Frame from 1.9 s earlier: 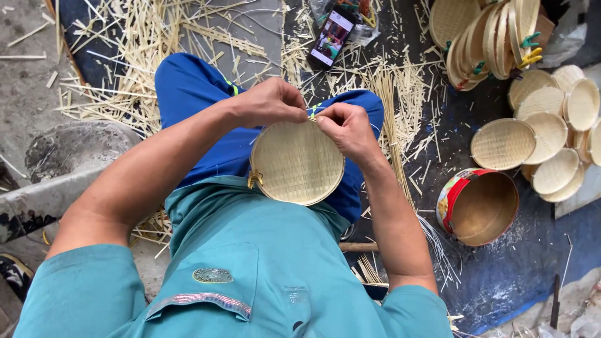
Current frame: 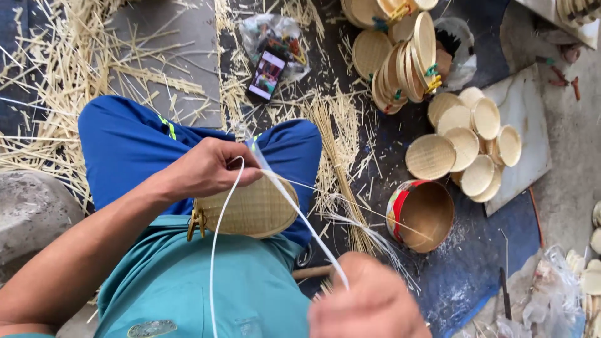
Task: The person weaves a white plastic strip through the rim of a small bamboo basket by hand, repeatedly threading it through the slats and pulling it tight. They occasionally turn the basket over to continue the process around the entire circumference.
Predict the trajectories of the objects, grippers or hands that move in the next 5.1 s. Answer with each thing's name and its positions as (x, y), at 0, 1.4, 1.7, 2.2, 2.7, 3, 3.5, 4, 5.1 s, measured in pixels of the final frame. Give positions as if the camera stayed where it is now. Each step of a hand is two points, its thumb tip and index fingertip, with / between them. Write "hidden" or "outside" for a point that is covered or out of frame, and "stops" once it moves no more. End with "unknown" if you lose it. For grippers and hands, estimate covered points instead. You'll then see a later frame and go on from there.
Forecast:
small round woven bamboo basket with a yellow clip: (247, 203) (258, 205) (257, 205) (258, 205) (257, 207) (257, 208) (259, 194) (247, 188) (243, 190)
long white plastic strip: (282, 192) (248, 176) (294, 184) (315, 181) (318, 179) (303, 176) (279, 181) (302, 190) (333, 186)
left hand: (258, 176)/(259, 175) (261, 172)/(261, 169) (259, 173)/(261, 168) (259, 172)/(260, 169) (258, 173)/(258, 171) (258, 174)/(258, 171) (252, 156)/(255, 151) (241, 156)/(244, 150) (239, 161)/(242, 147)
right hand: (304, 247)/(312, 247) (286, 129)/(287, 130) (279, 131)/(282, 134) (277, 132)/(278, 135) (273, 139)/(273, 144) (267, 146)/(268, 150) (275, 147)/(280, 143) (253, 194)/(260, 193) (326, 144)/(328, 141)

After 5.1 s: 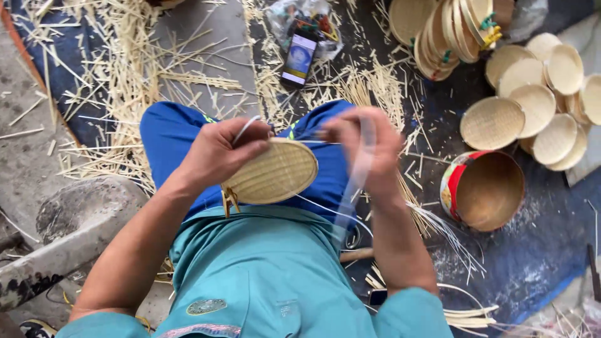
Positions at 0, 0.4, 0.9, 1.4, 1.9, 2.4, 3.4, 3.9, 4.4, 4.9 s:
small round woven bamboo basket with a yellow clip: (269, 172) (275, 179) (279, 180) (274, 162) (276, 178) (266, 170) (285, 184) (291, 184) (259, 183) (263, 178)
long white plastic strip: (359, 164) (344, 143) (341, 151) (272, 147) (286, 123) (258, 173) (346, 183) (304, 168) (263, 165) (265, 163)
left hand: (262, 143)/(265, 129) (274, 158)/(279, 142) (279, 161)/(283, 147) (260, 133)/(263, 126) (272, 147)/(275, 140) (243, 138)/(244, 133) (291, 182)/(286, 169) (277, 187)/(300, 176) (270, 144)/(272, 138) (268, 140)/(270, 136)
right hand: (349, 120)/(351, 116) (303, 121)/(304, 115) (297, 137)/(295, 133) (290, 167)/(295, 163) (271, 164)/(280, 164) (307, 221)/(295, 208) (306, 172)/(306, 163) (362, 151)/(359, 140) (279, 167)/(291, 139) (275, 181)/(279, 161)

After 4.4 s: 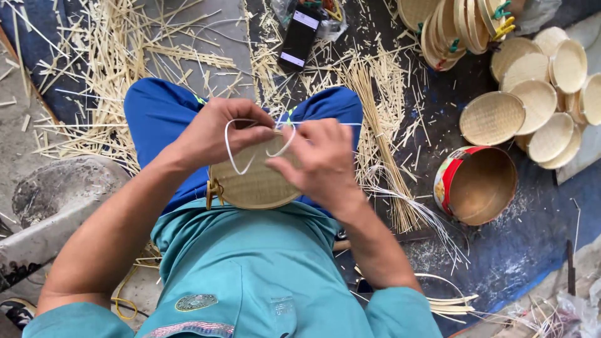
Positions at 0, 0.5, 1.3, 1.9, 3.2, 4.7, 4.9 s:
small round woven bamboo basket with a yellow clip: (254, 173) (257, 167) (262, 172) (268, 173) (272, 171) (266, 178) (264, 177)
long white plastic strip: (258, 155) (260, 152) (276, 137) (281, 140) (276, 150) (263, 161) (263, 162)
left hand: (266, 132)/(269, 125) (264, 127)/(266, 122) (272, 131)/(272, 123) (276, 134)/(278, 129) (279, 132)/(282, 128) stops
right hand: (276, 157)/(291, 129) (271, 174)/(277, 153) (281, 148)/(279, 138) (299, 148)/(297, 134) (291, 132)/(292, 127) (280, 149)/(284, 138) (274, 159)/(273, 151)

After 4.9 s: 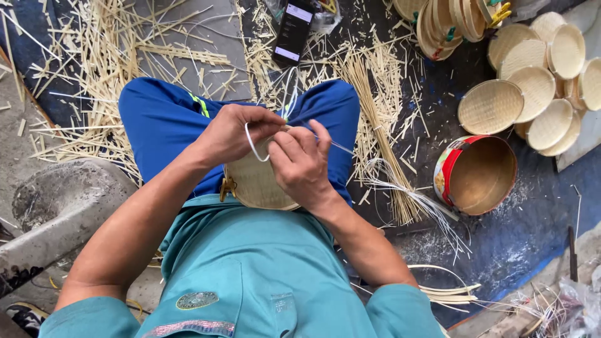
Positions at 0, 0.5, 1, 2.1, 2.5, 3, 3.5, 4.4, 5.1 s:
small round woven bamboo basket with a yellow clip: (263, 173) (276, 162) (268, 170) (277, 173) (278, 172) (287, 180) (285, 189) (248, 125) (271, 139)
long white plastic strip: (261, 158) (259, 175) (261, 185) (296, 119) (312, 196) (298, 239) (324, 160) (374, 141) (267, 184)
left hand: (276, 129)/(281, 122) (279, 127)/(284, 121) (278, 126)/(283, 120) (286, 137)/(290, 129) (287, 137)/(289, 127) (294, 156)/(284, 132) (289, 193)/(290, 183) (245, 161)/(242, 146) (252, 166)/(250, 157)
right hand: (273, 154)/(271, 146) (266, 222)/(252, 215) (277, 145)/(275, 135) (299, 120)/(301, 122) (293, 134)/(291, 128) (298, 137)/(296, 140) (308, 169)/(302, 168) (544, 164)/(551, 161) (275, 198)/(276, 195)

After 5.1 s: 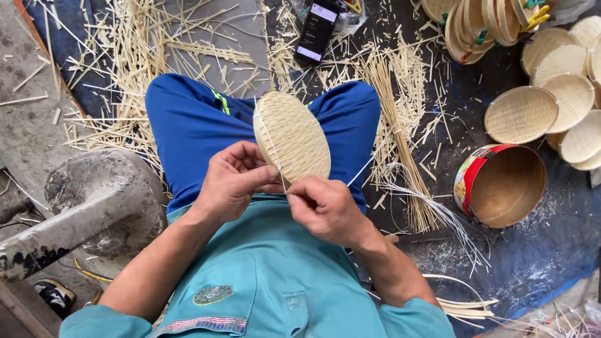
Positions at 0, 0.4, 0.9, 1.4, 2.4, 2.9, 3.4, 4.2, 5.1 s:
small round woven bamboo basket with a yellow clip: (291, 141) (307, 155) (301, 141) (288, 157) (291, 165) (296, 164) (296, 166) (293, 166) (289, 169)
long white plastic strip: (285, 185) (319, 211) (360, 118) (312, 109) (313, 107) (310, 111) (312, 108) (314, 107) (310, 116)
left hand: (271, 167)/(269, 157) (293, 177)/(297, 159) (273, 111)/(272, 98) (268, 119)/(277, 113) (293, 120)/(293, 120) (288, 125)/(299, 123) (292, 124)/(297, 124) (298, 124)/(302, 123) (280, 136)/(286, 128)
right hand: (291, 200)/(292, 197) (315, 195)/(315, 193) (364, 187)/(365, 172) (324, 124)/(318, 118) (316, 125)/(317, 126) (319, 120)/(326, 117) (317, 125)/(318, 121) (315, 125)/(315, 124) (304, 128)/(304, 124)

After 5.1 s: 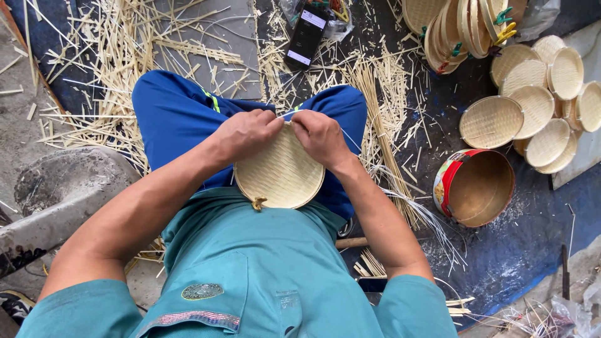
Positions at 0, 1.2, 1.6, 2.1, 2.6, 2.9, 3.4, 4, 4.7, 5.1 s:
small round woven bamboo basket with a yellow clip: (279, 165) (273, 165) (273, 164) (266, 167) (275, 144) (280, 160) (293, 183) stops
long white plastic strip: (300, 113) (291, 114) (306, 120) (352, 161) (257, 202) (277, 171) (277, 185) (276, 195) (263, 214) (260, 211)
left hand: (270, 132)/(276, 124) (276, 121)/(277, 120) (274, 119)/(276, 119) (268, 123)/(261, 107) (264, 114)/(266, 108) (276, 119)/(278, 115) (302, 153)/(304, 144) stops
right hand: (295, 124)/(295, 120) (292, 107)/(283, 98) (317, 94)/(314, 89) (522, 272)/(493, 269) (380, 226)/(393, 233) (377, 148)/(378, 141) (338, 117)/(335, 115) (333, 116)/(331, 114) (326, 112)/(322, 115) (334, 109)/(329, 114)

